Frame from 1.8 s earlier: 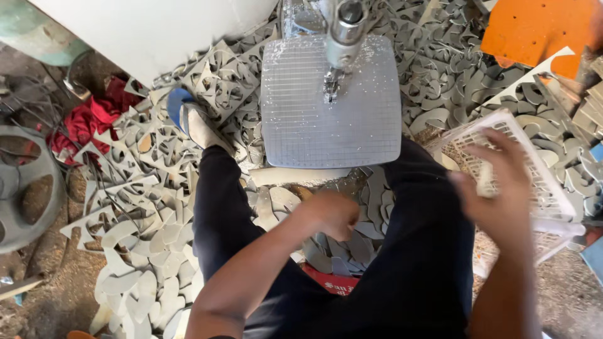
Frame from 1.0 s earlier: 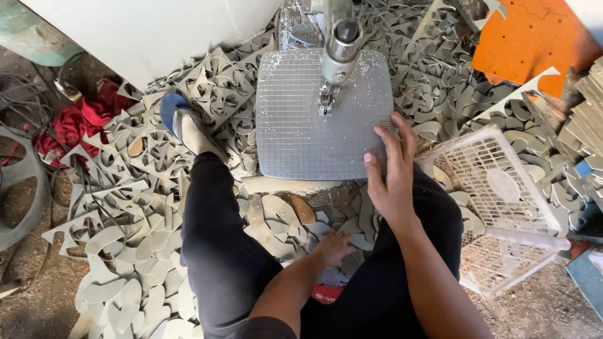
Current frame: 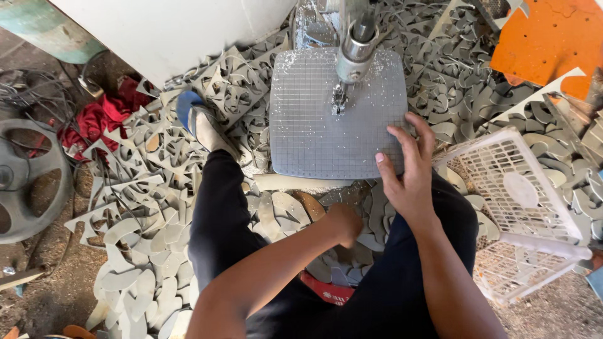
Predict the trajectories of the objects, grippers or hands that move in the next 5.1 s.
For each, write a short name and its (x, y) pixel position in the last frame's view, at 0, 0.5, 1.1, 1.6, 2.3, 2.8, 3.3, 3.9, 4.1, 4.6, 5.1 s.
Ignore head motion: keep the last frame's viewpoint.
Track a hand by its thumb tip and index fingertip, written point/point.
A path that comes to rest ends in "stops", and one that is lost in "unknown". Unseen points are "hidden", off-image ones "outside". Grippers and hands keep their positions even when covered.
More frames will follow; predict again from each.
gray curved leather piece: hidden (352, 155) (346, 149) (355, 143) (336, 134) (335, 129) (340, 127) (336, 128) (335, 129) (331, 123) (324, 121)
left hand: (347, 239)/(347, 235) (325, 155)/(327, 143) (319, 147)/(316, 131) (336, 182)/(338, 149) (322, 152)/(307, 123) (322, 144)/(306, 115) (328, 143)/(313, 113) (324, 143)/(310, 113) (322, 141)/(310, 112) (315, 137)/(308, 108) (324, 137)/(301, 98)
right hand: (381, 154)/(389, 131) (384, 157)/(393, 136) (391, 159)/(395, 140) (371, 166)/(374, 162) (355, 158)/(359, 136) (350, 153)/(355, 129) (354, 152)/(361, 131) (348, 153)/(355, 138) (346, 154)/(354, 139) (337, 150)/(348, 139) (331, 146)/(344, 141)

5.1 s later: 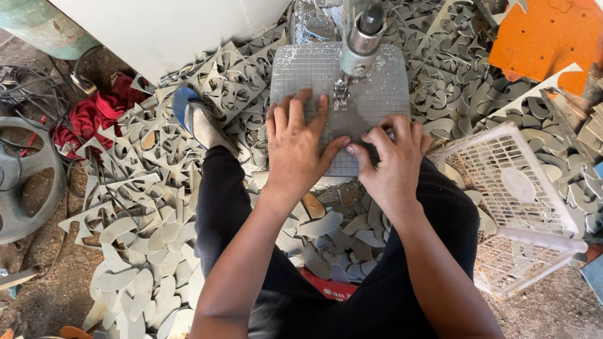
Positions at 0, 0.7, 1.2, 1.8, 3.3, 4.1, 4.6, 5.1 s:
gray curved leather piece: (346, 122) (342, 118) (344, 116) (344, 112) (330, 115) (322, 114) (326, 109) (329, 110)
left hand: (346, 139)/(323, 99) (336, 133)/(313, 102) (338, 127)/(318, 96) (337, 125)/(316, 93) (305, 104)/(318, 71) (306, 95)/(322, 64) (311, 90)/(321, 57) (328, 142)/(311, 109)
right hand: (352, 148)/(366, 143) (344, 143)/(360, 139) (344, 139)/(362, 136) (346, 142)/(365, 129) (326, 139)/(350, 138) (330, 157)/(341, 125) (324, 151)/(349, 110) (332, 150)/(348, 109)

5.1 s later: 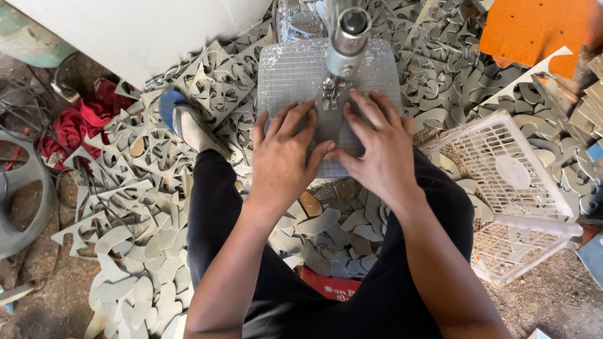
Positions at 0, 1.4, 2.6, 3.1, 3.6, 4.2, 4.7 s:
gray curved leather piece: (331, 115) (326, 105) (326, 99) (322, 94) (316, 85) (290, 81) (323, 182)
left hand: (331, 148)/(312, 115) (307, 132)/(306, 97) (300, 115)/(300, 90) (301, 108)/(298, 86) (297, 100)/(306, 75) (302, 128)/(285, 107) (333, 202)/(328, 202)
right hand: (334, 154)/(349, 113) (354, 140)/(348, 115) (353, 146)/(355, 115) (352, 146)/(354, 116) (351, 143)/(358, 111) (417, 114)/(437, 90) (354, 202)/(355, 192)

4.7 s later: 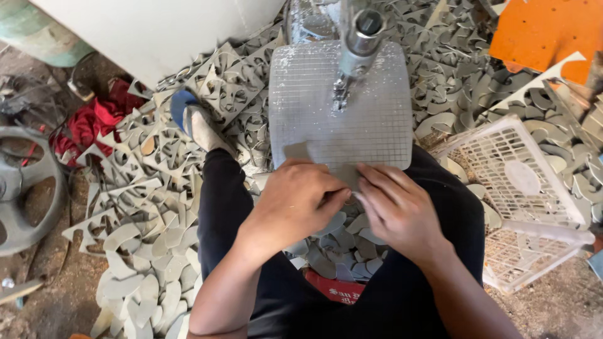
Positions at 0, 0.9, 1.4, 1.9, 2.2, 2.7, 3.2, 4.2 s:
gray curved leather piece: hidden hidden hidden (387, 236) (359, 160) (354, 155) (354, 142) (356, 138)
left hand: (344, 193)/(339, 193) (348, 242)/(351, 224) (345, 214)/(354, 191) (380, 276)/(400, 223) (359, 186)/(336, 130) (347, 176)/(329, 129) (337, 158)/(329, 132) (342, 152)/(331, 128)
right hand: (364, 195)/(366, 186) (380, 143)/(385, 124) (382, 140)/(385, 124) (427, 135)/(420, 124) (390, 185)/(393, 141) (364, 179)/(375, 150) (373, 166)/(379, 147) (376, 157)/(382, 140)

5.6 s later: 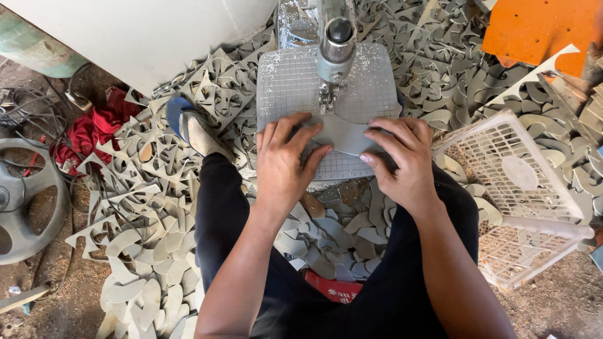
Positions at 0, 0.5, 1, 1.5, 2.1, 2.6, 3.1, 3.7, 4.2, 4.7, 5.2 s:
left hand: (329, 150)/(319, 127) (329, 151)/(319, 127) (329, 150)/(319, 128) (331, 150)/(320, 128) (331, 149)/(320, 127) (330, 148)/(320, 125) (329, 146)/(321, 121) (336, 142)/(321, 114) (349, 144)/(320, 108) (346, 144)/(319, 105) (346, 139)/(321, 101)
right hand: (364, 156)/(368, 136) (364, 155)/(369, 136) (365, 156)/(374, 126) (364, 155)/(374, 126) (364, 155)/(374, 126) (362, 154)/(373, 128) (360, 154)/(373, 128) (359, 152)/(375, 126) (355, 150)/(373, 126) (358, 157)/(377, 133) (363, 154)/(382, 136)

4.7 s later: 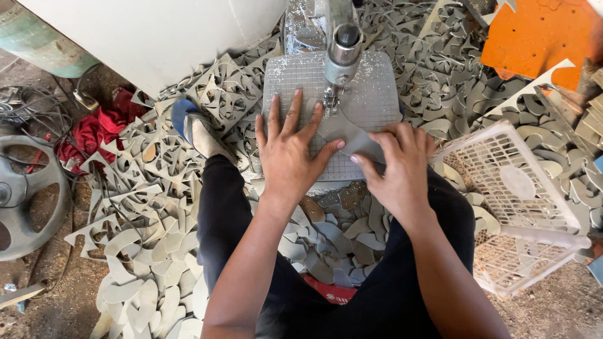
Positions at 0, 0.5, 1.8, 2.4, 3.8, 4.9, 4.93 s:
gray curved leather piece: (343, 130) (345, 130) (341, 127) (337, 125) (331, 124) (324, 117) (324, 117)
left hand: (342, 146)/(318, 107) (343, 141)/(320, 103) (333, 130)/(319, 88) (329, 122)/(309, 87) (344, 162)/(313, 97) (319, 147)/(300, 91) (318, 146)/(300, 91)
right hand: (354, 159)/(372, 136) (358, 157)/(377, 139) (343, 152)/(366, 144) (336, 148)/(360, 143) (356, 140)/(356, 105) (354, 137)/(352, 109) (354, 138)/(352, 110)

